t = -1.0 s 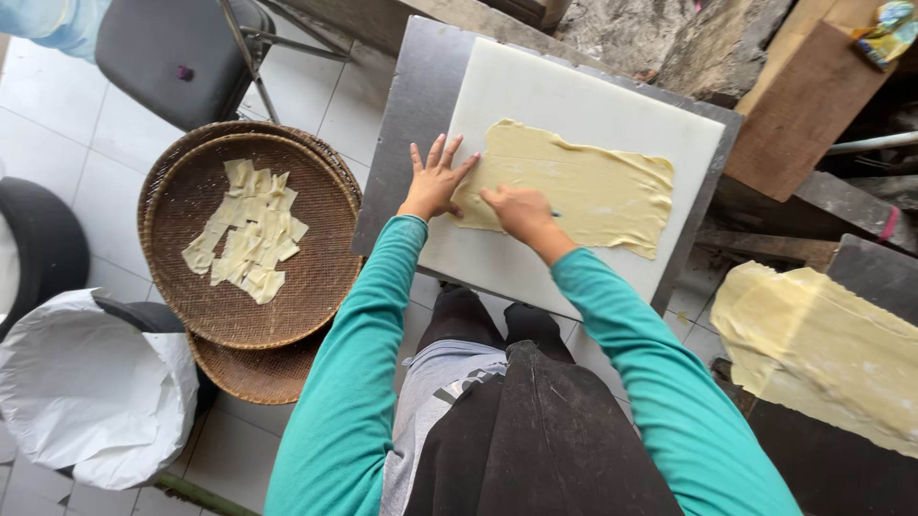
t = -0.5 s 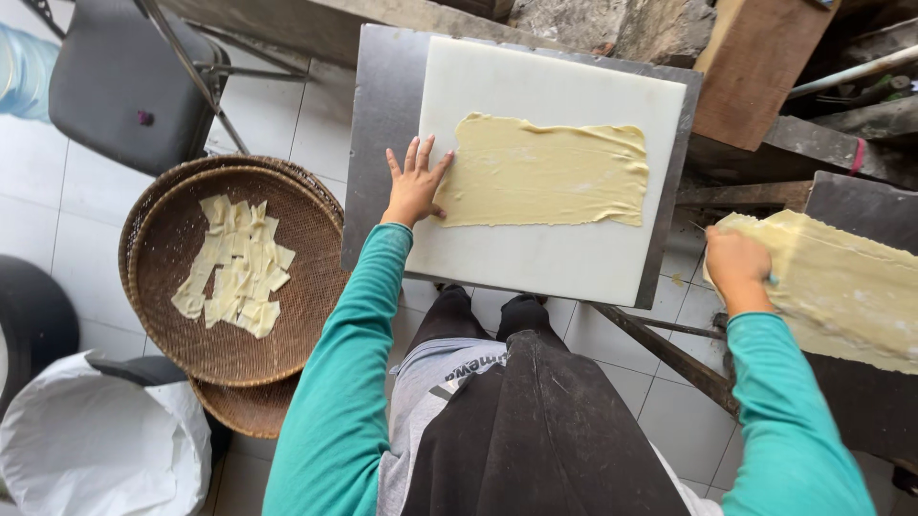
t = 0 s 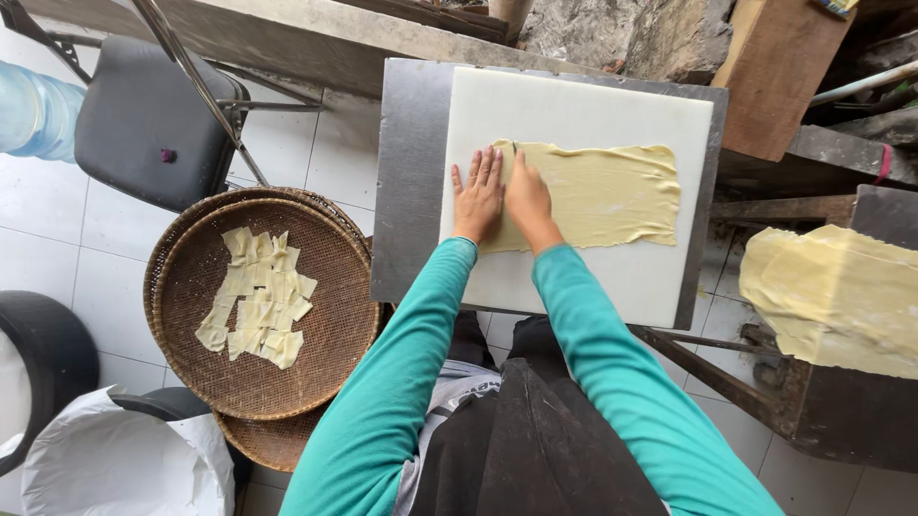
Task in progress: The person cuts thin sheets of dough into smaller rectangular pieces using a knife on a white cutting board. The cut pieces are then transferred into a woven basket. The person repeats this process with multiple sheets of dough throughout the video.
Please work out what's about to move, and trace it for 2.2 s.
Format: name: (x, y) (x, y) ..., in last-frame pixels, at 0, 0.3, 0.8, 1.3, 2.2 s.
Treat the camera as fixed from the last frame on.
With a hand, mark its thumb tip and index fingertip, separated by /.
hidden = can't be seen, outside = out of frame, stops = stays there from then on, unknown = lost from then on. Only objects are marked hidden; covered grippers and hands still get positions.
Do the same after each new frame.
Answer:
small knife with teal handle: (515, 152) (553, 245) (566, 266) (602, 236) (645, 263)
left hand: (502, 184)/(498, 152) (519, 177)/(513, 143) (547, 177)/(541, 142) (584, 169)/(580, 134) (592, 175)/(585, 143)
right hand: (519, 189)/(524, 158) (553, 268)/(555, 238) (572, 282)/(578, 250) (599, 264)/(606, 232) (636, 285)/(651, 260)

